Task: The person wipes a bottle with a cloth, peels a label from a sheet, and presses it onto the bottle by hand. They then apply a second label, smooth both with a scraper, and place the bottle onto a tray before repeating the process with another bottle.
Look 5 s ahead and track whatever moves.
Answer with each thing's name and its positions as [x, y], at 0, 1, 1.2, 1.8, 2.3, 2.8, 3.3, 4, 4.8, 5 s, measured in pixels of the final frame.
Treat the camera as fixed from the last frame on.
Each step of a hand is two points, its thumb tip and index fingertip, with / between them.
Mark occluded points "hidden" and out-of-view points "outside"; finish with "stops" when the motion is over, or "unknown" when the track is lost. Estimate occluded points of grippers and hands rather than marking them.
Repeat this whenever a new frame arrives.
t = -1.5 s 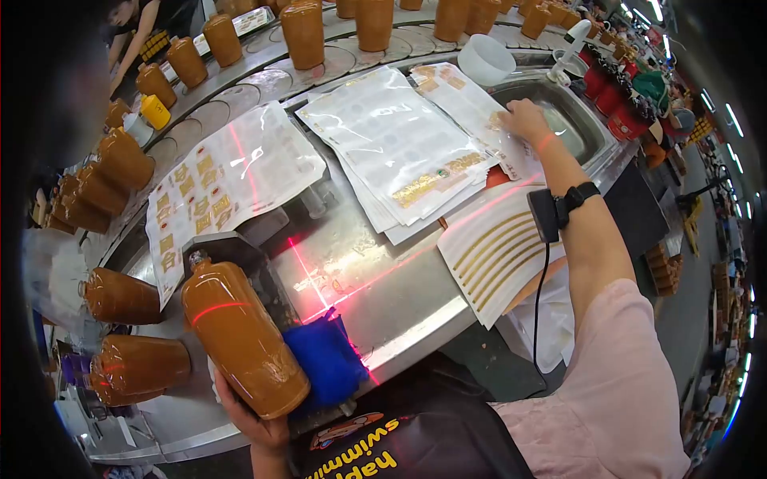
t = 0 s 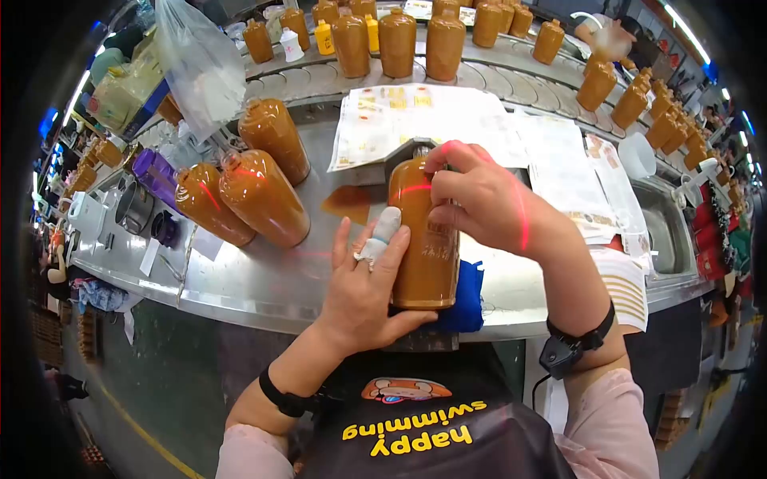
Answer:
brown ceramic bottle: [424, 234] [419, 231] [419, 231] [419, 231] [417, 231] [418, 230] [420, 230] [412, 223] [416, 232] [414, 245]
small gold square label: [439, 230] [422, 207] [420, 207] [420, 206] [419, 204] [422, 206] [423, 208] [415, 199] [419, 211] hidden
green scraper: hidden hidden hidden hidden hidden hidden hidden [473, 213] [452, 149] [396, 212]
small white cloth: [380, 236] hidden hidden hidden hidden hidden hidden [409, 240] hidden hidden
left hand: [430, 306]/[404, 222] [411, 198]/[394, 170] [407, 191]/[394, 169] [413, 207]/[390, 172] [409, 212]/[388, 173] [409, 214]/[389, 172] [390, 211]/[383, 180] [418, 292]/[426, 231] [398, 138]/[424, 154] [413, 143]/[428, 158]
right hand: [443, 211]/[449, 199] [439, 243]/[434, 197] [437, 242]/[436, 194] [436, 244]/[435, 194] [438, 248]/[432, 199] [443, 250]/[435, 202] [427, 186]/[430, 174] [463, 199]/[472, 190] [452, 153]/[454, 140] [399, 187]/[405, 176]

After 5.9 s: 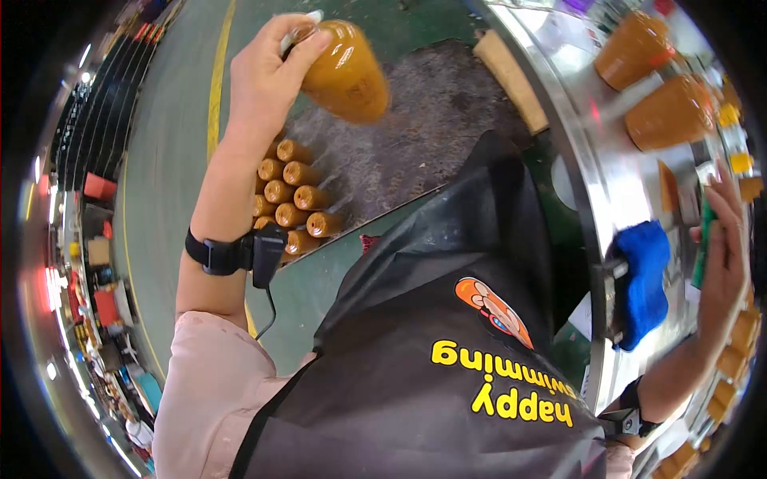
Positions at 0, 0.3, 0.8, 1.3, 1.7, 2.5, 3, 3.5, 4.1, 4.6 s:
brown ceramic bottle: [342, 72] [265, 112] [284, 117] [287, 130] hidden hidden hidden hidden hidden hidden
brown ceramic bottle: [633, 51] [633, 51] [633, 51] [633, 51] [633, 51] [616, 4] [687, 278] [679, 280] [683, 261] [682, 254]
large gold character label: hidden hidden hidden hidden hidden hidden hidden hidden [726, 224] [717, 280]
green scraper: [703, 236] hidden hidden hidden hidden [702, 372] hidden hidden hidden hidden
small white cloth: [306, 23] [269, 87] [256, 117] [300, 56] outside hidden hidden hidden hidden hidden
left hand: [317, 34]/[308, 26] [260, 93]/[253, 91] [275, 109]/[268, 113] [282, 124]/[273, 129] outside unknown
right hand: [714, 215]/[707, 186] [583, 134]/[586, 103] [575, 133]/[578, 98] [561, 128]/[570, 92] [532, 110]/[553, 76] [695, 355]/[724, 337] [640, 332]/[705, 316] [639, 330]/[706, 321] [733, 257]/[732, 228] [722, 281]/[724, 286]

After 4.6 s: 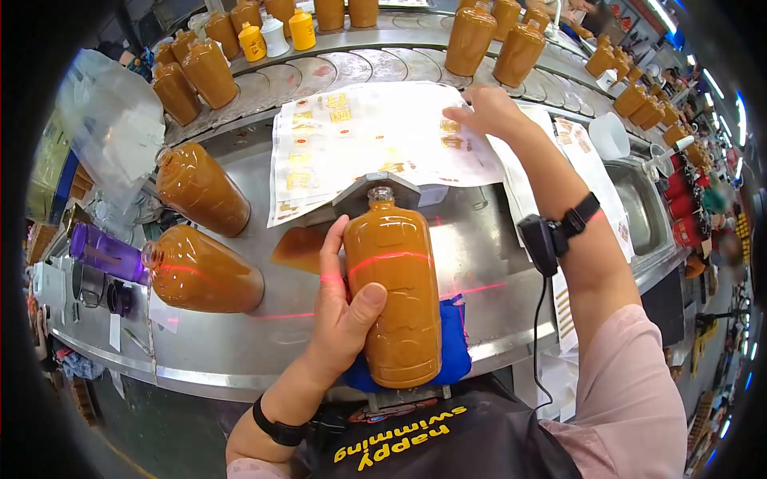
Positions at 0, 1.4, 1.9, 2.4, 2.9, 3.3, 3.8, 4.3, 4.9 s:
large gold character label: [452, 129] [454, 307] [404, 293] [400, 289] [401, 289] [399, 288] stops
green scraper: hidden hidden hidden hidden hidden hidden [461, 265] [451, 292] [449, 293]
left hand: [379, 284]/[347, 220] [352, 275]/[352, 231] [392, 320]/[342, 237] [403, 316]/[342, 237] [398, 314]/[344, 236] [397, 313]/[340, 236] [400, 312]/[343, 235] [383, 311]/[344, 238] [381, 250]/[354, 211]
right hand: [455, 116]/[462, 107] [461, 263]/[474, 251] [402, 253]/[415, 239] [401, 246]/[412, 238] [399, 246]/[414, 237] [398, 246]/[414, 236] [443, 280]/[437, 218] [419, 319]/[431, 229] [416, 320]/[435, 229]

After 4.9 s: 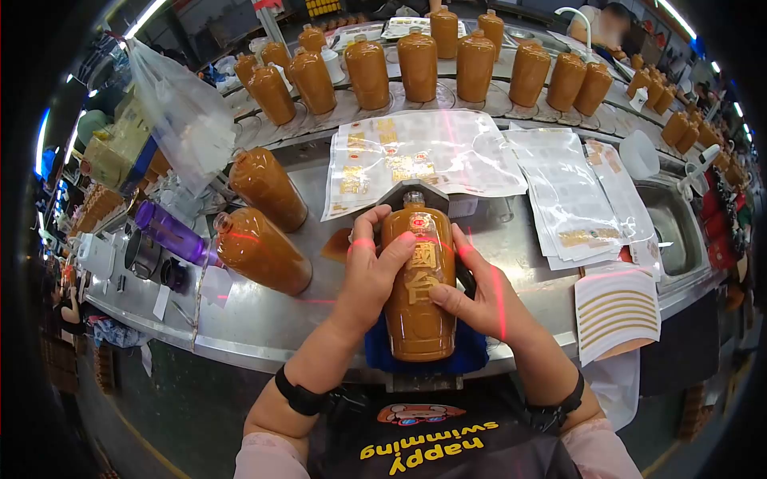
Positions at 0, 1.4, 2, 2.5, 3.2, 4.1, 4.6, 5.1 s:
green scraper: [465, 279] hidden [466, 275] [457, 197] [442, 194] [480, 273] hidden hidden
small white cloth: hidden [410, 201] [404, 239] [405, 237] [401, 200] [422, 269] [384, 293] [382, 295]
left hand: [407, 234]/[391, 210] [406, 208]/[406, 193] [420, 277]/[426, 250] [420, 279]/[430, 248] [390, 220]/[392, 190] [428, 328]/[437, 275] [408, 368]/[393, 292] [407, 369]/[389, 294]

